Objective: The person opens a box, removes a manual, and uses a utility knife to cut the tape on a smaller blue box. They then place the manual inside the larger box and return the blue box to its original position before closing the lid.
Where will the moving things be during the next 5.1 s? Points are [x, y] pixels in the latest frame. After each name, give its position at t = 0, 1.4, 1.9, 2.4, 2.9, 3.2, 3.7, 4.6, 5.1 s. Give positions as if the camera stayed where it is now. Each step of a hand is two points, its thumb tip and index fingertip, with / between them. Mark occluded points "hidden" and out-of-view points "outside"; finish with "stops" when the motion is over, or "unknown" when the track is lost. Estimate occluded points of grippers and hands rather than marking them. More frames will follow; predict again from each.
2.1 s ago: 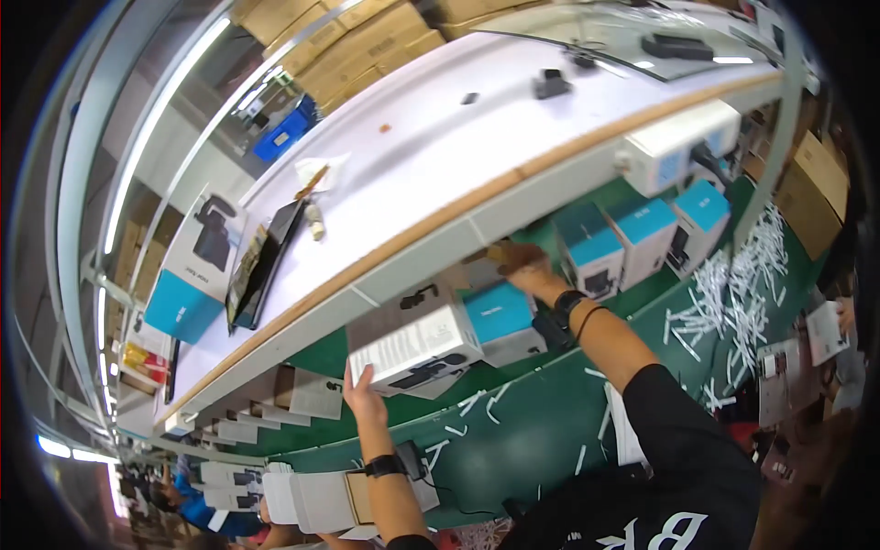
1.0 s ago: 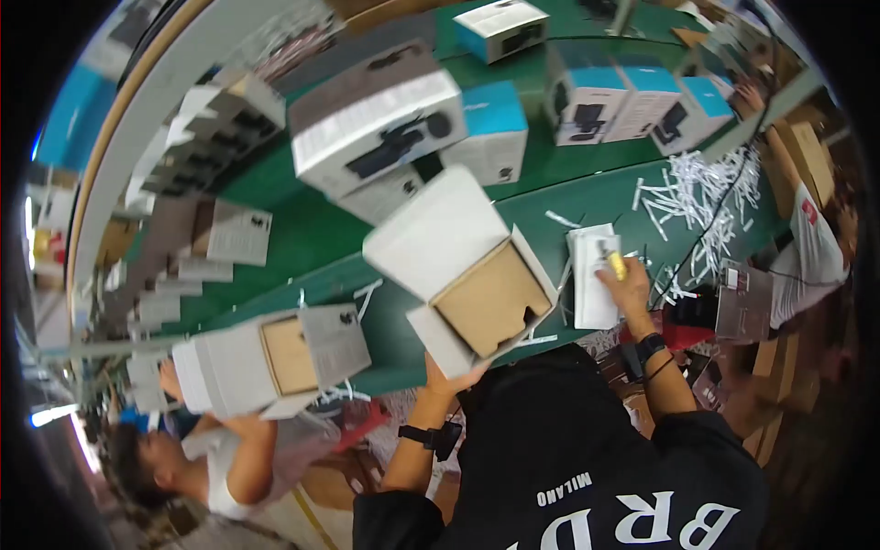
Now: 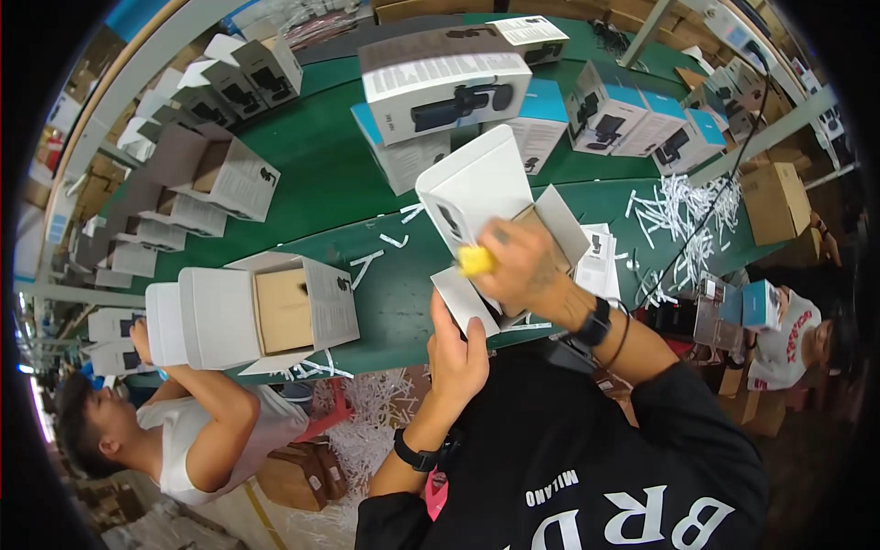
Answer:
white product box with blue lid: [520, 247] [469, 267] [469, 267] [470, 267] [468, 267] [468, 266] [470, 271] [456, 263] [450, 273]
yellow utility knife: [474, 260] [540, 253] [535, 246] [528, 247] [521, 246] [514, 246] [530, 214] [427, 293] [521, 199]
left hand: [470, 322]/[441, 283] [502, 315]/[478, 265] [505, 310]/[478, 267] [504, 310]/[480, 270] [506, 309]/[481, 267] [507, 309]/[483, 265] [502, 307]/[492, 277] [494, 312]/[496, 296] [491, 313]/[488, 293]
right hand: [465, 267]/[485, 256] [536, 260]/[541, 248] [534, 255]/[538, 242] [526, 256]/[530, 246] [514, 262]/[521, 246] [501, 259]/[512, 247] [531, 232]/[526, 221] [426, 301]/[428, 279] [515, 232]/[513, 215]

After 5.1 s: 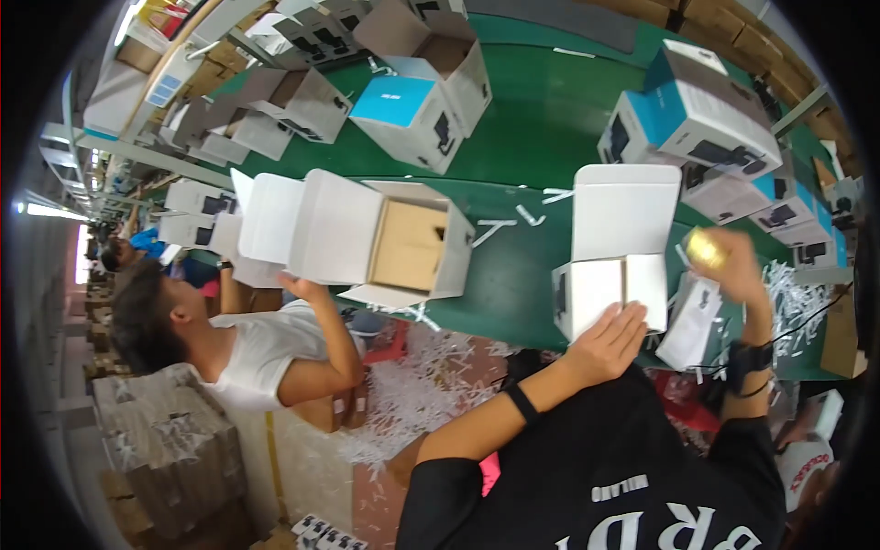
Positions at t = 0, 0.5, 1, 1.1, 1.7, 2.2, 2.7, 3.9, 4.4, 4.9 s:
white product box with blue lid: [613, 286] [620, 293] [631, 296] [629, 299] [621, 293] [610, 288] [617, 290] [612, 288] stops
yellow utility knife: [704, 249] [676, 306] [663, 351] [657, 355] [636, 347] [621, 330] [703, 317] [655, 335] [655, 336] [644, 349]
left hand: [633, 342]/[640, 322] [628, 339]/[631, 316] [619, 327]/[626, 305] [618, 327]/[625, 306] [615, 326]/[623, 311] [603, 324]/[607, 312] [607, 328]/[609, 301] [565, 335]/[587, 280] [566, 330]/[609, 306] [581, 337]/[618, 307]
right hand: [688, 278]/[689, 259] [673, 307]/[674, 298] [658, 352]/[662, 358] [652, 355]/[655, 360] [634, 343]/[625, 347] [613, 330]/[632, 335] [676, 334]/[695, 287] [647, 335]/[653, 311] [644, 335]/[647, 325] [642, 338]/[644, 326]

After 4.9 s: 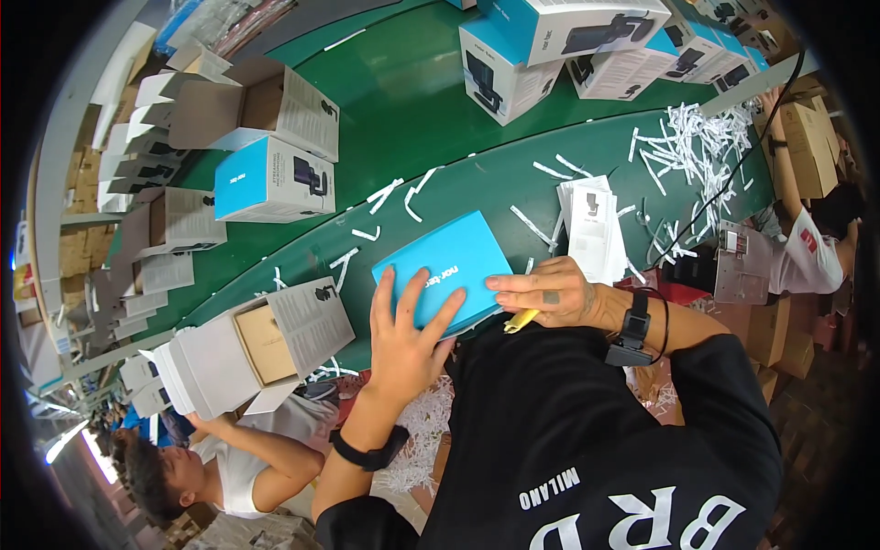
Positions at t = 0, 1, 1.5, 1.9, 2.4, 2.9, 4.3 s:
white product box with blue lid: [444, 276] [451, 273] [446, 270] [445, 270] [441, 262] [442, 274] [426, 271]
yellow utility knife: [521, 319] [539, 290] [535, 291] [534, 294] [520, 298] [514, 315] [464, 249]
left hand: [448, 340]/[460, 297] [456, 330]/[460, 295] [457, 341]/[408, 294] [445, 332]/[431, 302] [449, 337]/[444, 298] [474, 328]/[467, 271] [469, 296]/[424, 262]
right hand: [518, 304]/[504, 299] [531, 301]/[513, 277] [527, 284]/[514, 275] [527, 287]/[510, 276] [522, 284]/[511, 276] [510, 305]/[507, 295] [452, 261]/[430, 238]

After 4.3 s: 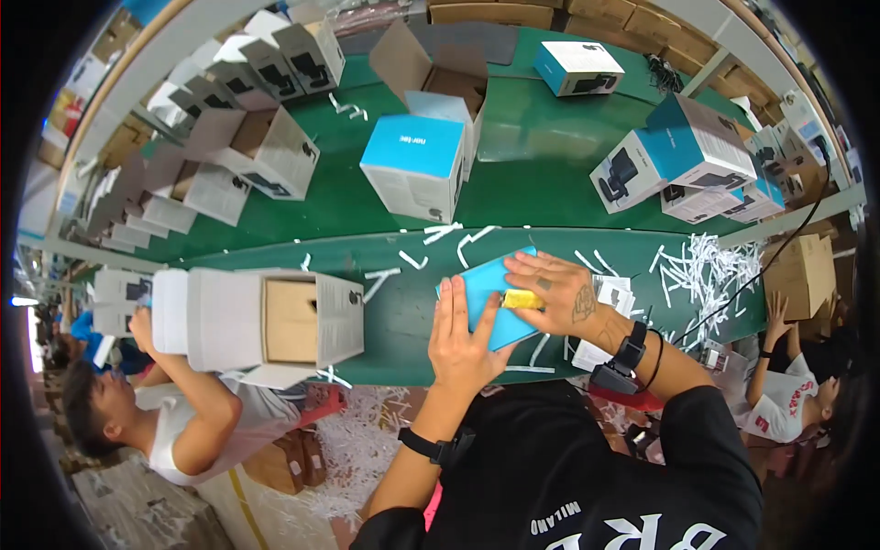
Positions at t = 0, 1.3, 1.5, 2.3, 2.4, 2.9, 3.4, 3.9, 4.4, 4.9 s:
white product box with blue lid: [492, 302] [483, 307] [483, 307] [489, 319] [489, 320] [487, 314] [495, 314] [492, 307] [367, 176] [402, 158]
open white product box with cardboard insert: [450, 100] [450, 100] [450, 100] [450, 100] [450, 100] [450, 100] [450, 100] [450, 100] [450, 100] [570, 127]
yellow utility knife: [520, 298] hidden hidden hidden hidden hidden hidden [551, 290] stops
left hand: [514, 336]/[495, 294] [480, 339]/[483, 322] [474, 340]/[478, 324] [485, 347]/[460, 280] [485, 346]/[457, 280] [485, 343]/[464, 280] [493, 351]/[460, 289] [491, 347]/[453, 290] [387, 207]/[318, 212] [467, 256]/[433, 235]
right hand: [517, 301]/[510, 276] [426, 246]/[429, 249] [439, 272]/[444, 276] [499, 365]/[457, 276] [499, 362]/[462, 275] [494, 354]/[466, 272] [503, 360]/[483, 288] [510, 348]/[493, 305] [559, 166]/[551, 129] [575, 135]/[575, 130]

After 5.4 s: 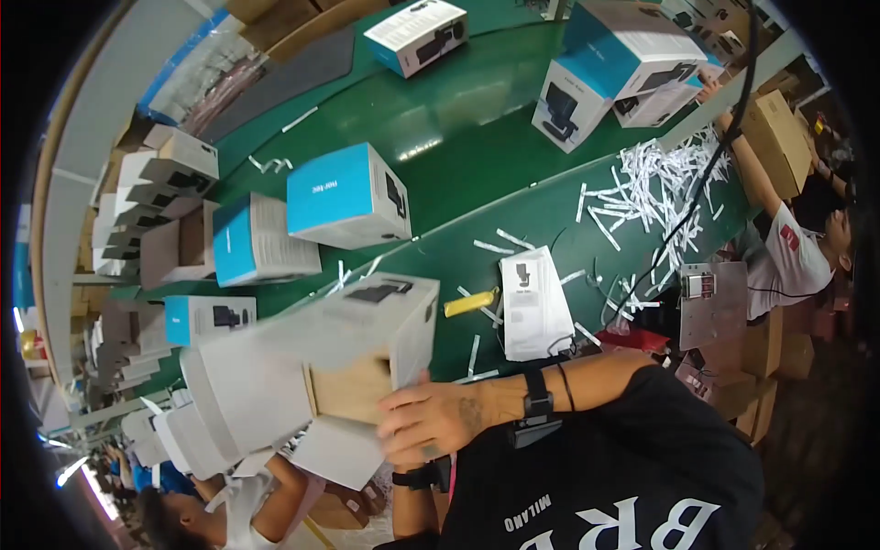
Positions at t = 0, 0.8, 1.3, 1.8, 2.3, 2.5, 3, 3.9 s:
open white product box with cardboard insert: [360, 368] [397, 373] [403, 368] [365, 401] [371, 386] [366, 384] [370, 395] [354, 387]
yellow utility knife: [469, 302] [527, 257] [558, 258] [314, 404] [417, 441] [378, 444] [394, 435] [404, 354]
white paper manual: [533, 302] [533, 302] [545, 280] [329, 428] [364, 422] [346, 430] hidden hidden
left hand: [473, 395]/[444, 378] [418, 422]/[404, 410] [414, 424]/[382, 407] [392, 454]/[339, 439] [378, 458]/[388, 453] [382, 442]/[398, 450] [408, 446]/[398, 453] [423, 403]/[362, 376]
right hand: [406, 446]/[395, 446] [516, 281]/[526, 255] [547, 262]/[555, 257] [345, 395]/[305, 370] [412, 440]/[399, 430] [385, 442]/[373, 428] [407, 438]/[391, 424] [400, 376]/[386, 337]

